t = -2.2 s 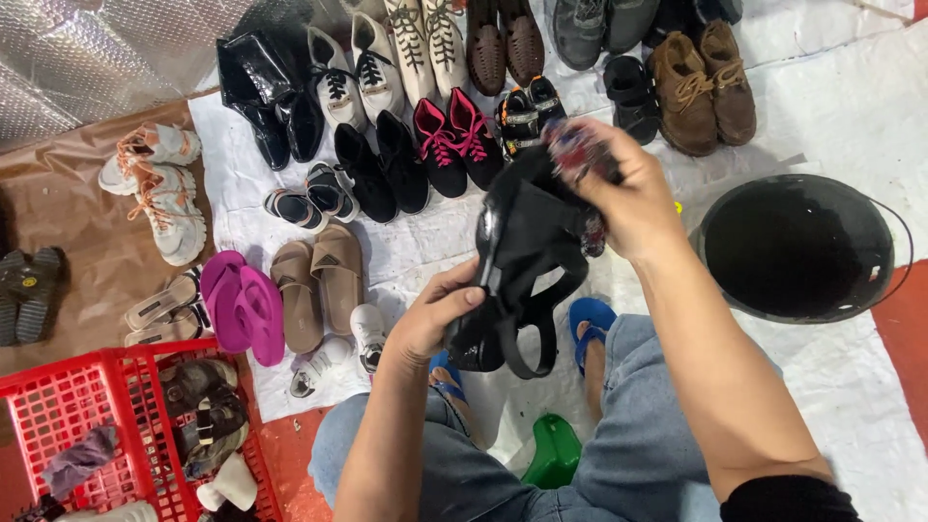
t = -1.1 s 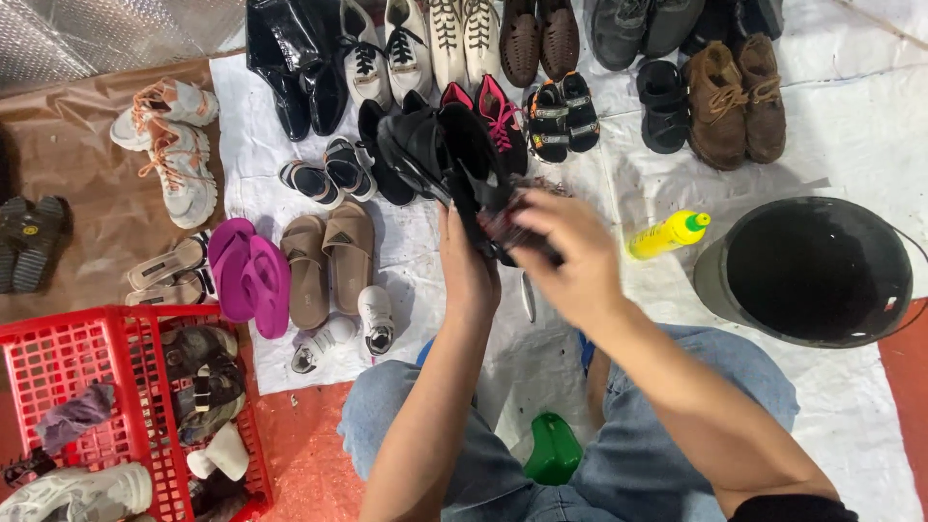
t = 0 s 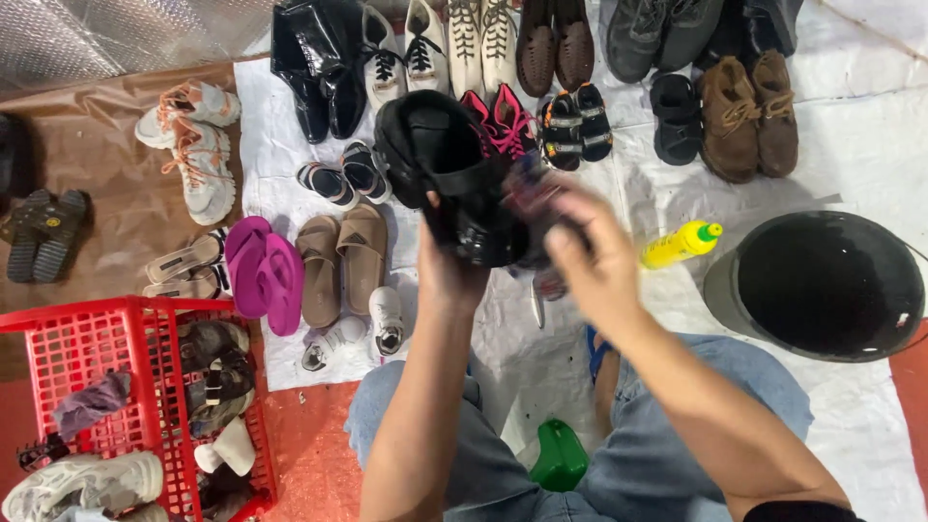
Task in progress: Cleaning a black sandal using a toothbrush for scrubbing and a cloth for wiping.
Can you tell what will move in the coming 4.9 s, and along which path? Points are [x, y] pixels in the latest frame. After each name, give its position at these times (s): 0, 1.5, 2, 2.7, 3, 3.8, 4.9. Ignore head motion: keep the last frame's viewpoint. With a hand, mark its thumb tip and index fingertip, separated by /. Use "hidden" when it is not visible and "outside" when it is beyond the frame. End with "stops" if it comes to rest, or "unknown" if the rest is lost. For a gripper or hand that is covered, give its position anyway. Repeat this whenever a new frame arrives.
black sandal: [452, 177] [576, 208] [544, 215] [546, 201] [554, 207] [539, 198] [556, 229]
dark red patterned cloth: [539, 210] [639, 151] [582, 155] [550, 237] [599, 218] [724, 186] [632, 195]
left hand: [450, 208]/[469, 204] [543, 258]/[529, 195] [534, 242]/[516, 195] [531, 251]/[510, 195] [552, 269]/[529, 194] [505, 249]/[511, 203] [495, 266]/[518, 227]
right hand: [552, 228]/[554, 200] [651, 158]/[656, 134] [572, 197]/[576, 166] [568, 243]/[552, 228] [616, 191]/[608, 171] [773, 159]/[790, 123] [627, 167]/[621, 188]

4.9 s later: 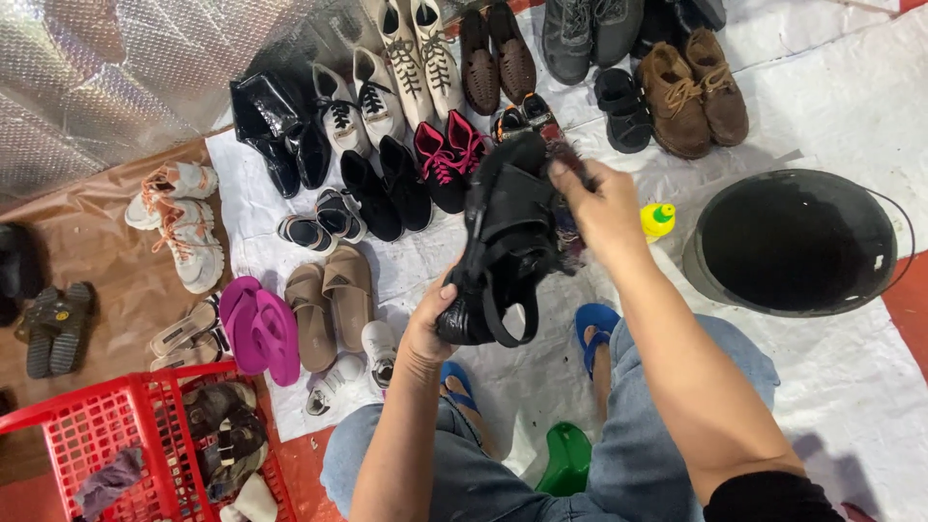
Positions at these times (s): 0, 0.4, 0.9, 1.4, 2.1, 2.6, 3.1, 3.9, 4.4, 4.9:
black sandal: [505, 239] [431, 204] [476, 208] [442, 195] [430, 192] [403, 197] [413, 195] [420, 181] [434, 209] [473, 225]
dark red patterned cloth: [568, 196] [552, 217] [522, 201] [504, 258] [451, 248] [444, 263] [492, 291] [492, 268] [542, 229] [534, 214]
left hand: [452, 285]/[471, 244] [385, 258]/[437, 224] [428, 258]/[466, 238] [435, 248]/[453, 229] [409, 230]/[435, 213] [372, 240]/[412, 213] [401, 241]/[418, 213] [454, 250]/[424, 218] [418, 232]/[429, 221] [462, 250]/[464, 227]
right hand: [558, 171]/[558, 190] [562, 173]/[558, 175] [521, 205]/[515, 188] [498, 237]/[505, 251] [467, 266]/[453, 243] [446, 294]/[428, 295] [485, 238]/[481, 218] [450, 281]/[479, 215] [569, 209]/[556, 170] [538, 211]/[539, 194]

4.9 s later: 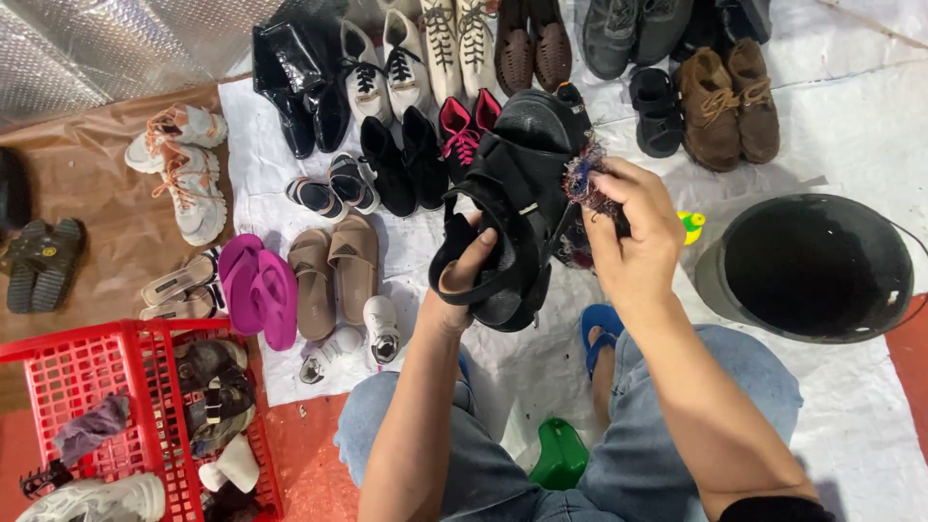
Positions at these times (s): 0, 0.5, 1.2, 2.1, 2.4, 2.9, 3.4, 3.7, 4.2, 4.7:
black sandal: [510, 206] [469, 184] [488, 190] [542, 247] [544, 238] [532, 220] [520, 250] [513, 224] [479, 221] [445, 231]
dark red patterned cloth: [583, 200] [528, 279] [537, 251] [602, 216] [603, 238] [585, 240] [598, 263] [560, 228] [578, 250] [592, 276]
left hand: [499, 230]/[498, 206] [459, 204]/[460, 188] [473, 218]/[462, 194] [515, 268]/[507, 233] [510, 263]/[505, 229] [490, 242]/[496, 215] [522, 317]/[492, 204] [533, 267]/[471, 189] [490, 243]/[431, 198] [431, 222]/[451, 203]
right hand: [588, 198]/[592, 180] [538, 277]/[519, 265] [537, 241]/[532, 228] [599, 200]/[600, 181] [608, 218]/[610, 196] [565, 225]/[577, 190] [570, 262]/[560, 244] [538, 214]/[552, 199] [588, 219]/[600, 204] [579, 245]/[599, 228]

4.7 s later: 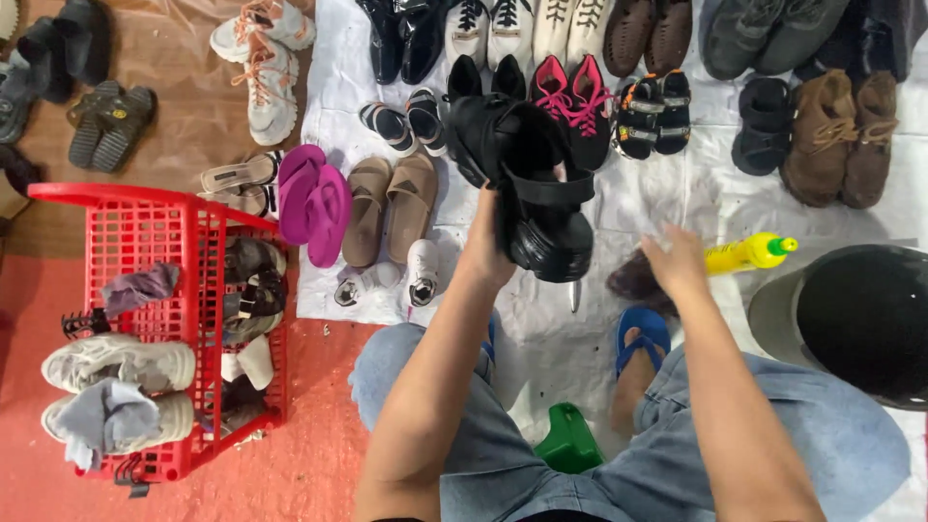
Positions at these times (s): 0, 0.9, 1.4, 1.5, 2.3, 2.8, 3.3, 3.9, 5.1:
black sandal: [525, 186] [587, 208] [628, 212] [639, 203] [702, 119] [713, 118] [700, 132] [754, 137] [747, 165]
purple cloth: [141, 289] [141, 289] [141, 289] [147, 288] [844, 192] [899, 200] [865, 211] [798, 161] [722, 179]
left hand: [517, 172]/[537, 159] [278, 242]/[237, 235] [207, 285]/[195, 252] [203, 283]/[200, 265] [691, 257]/[719, 251] [756, 260]/[782, 263] [730, 252]/[737, 266] [687, 194]/[709, 191] [682, 204]/[697, 180]
right hand: [639, 240]/[664, 228] [640, 254]/[580, 222] [694, 233]/[619, 224] [712, 226]/[630, 219] [765, 162]/[711, 154] [769, 188]/[715, 172] [778, 178]/[717, 173] [851, 177]/[768, 159] [835, 198]/[711, 186]

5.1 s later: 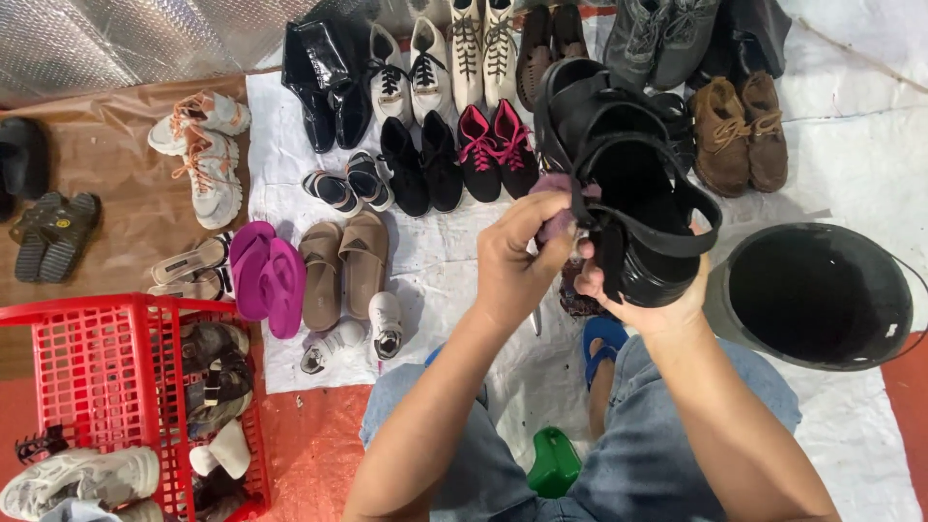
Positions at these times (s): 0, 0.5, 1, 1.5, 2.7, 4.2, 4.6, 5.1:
black sandal: [626, 181] [638, 181] [578, 236] [567, 255] [569, 237] [549, 153] [563, 145] [593, 146]
purple cloth: [557, 206] [485, 185] [468, 178] [483, 161] [502, 180] [568, 195] [578, 192] [608, 212]
left hand: [572, 225]/[575, 203] [473, 188]/[469, 159] [463, 177]/[453, 151] [535, 204]/[550, 185] [521, 191]/[518, 166] [599, 230]/[621, 201] [578, 233]/[586, 191] [595, 258]/[581, 231]
right hand: [702, 199]/[604, 204] [715, 235]/[665, 219] [638, 272]/[616, 233] [575, 270]/[578, 226] [607, 258]/[598, 229] [598, 242]/[596, 207] [599, 271]/[590, 204] [606, 270]/[591, 235]

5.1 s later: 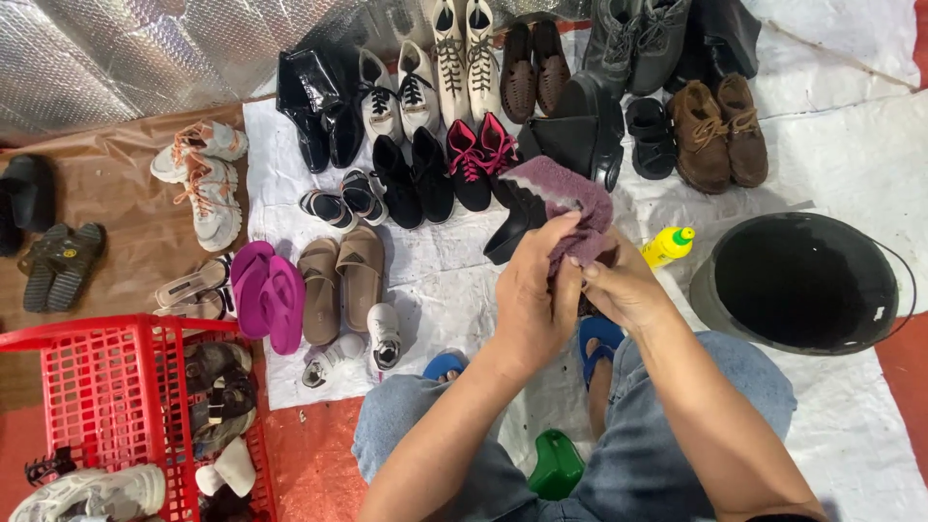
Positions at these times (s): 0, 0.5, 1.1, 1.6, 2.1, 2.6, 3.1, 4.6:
black sandal: [573, 152] [599, 150] [651, 158] [673, 164] [649, 186] [615, 181] [597, 199] [621, 220]
purple cloth: [568, 206] [575, 218] [586, 221] [586, 234] [581, 244] [596, 268] [557, 254] [545, 248]
left hand: [573, 255]/[550, 227] [574, 263]/[595, 226] [625, 276]/[665, 262] [615, 272]/[633, 275] [593, 287]/[606, 284] [619, 292]/[651, 292] [602, 304]/[598, 239] [571, 258]/[571, 237]
right hand: [592, 270]/[577, 237] [594, 273]/[599, 203] [637, 232]/[634, 242] [683, 197]/[645, 192] [711, 190]/[642, 174] [680, 204]/[616, 184] [646, 227]/[610, 226] [646, 250]/[598, 220]

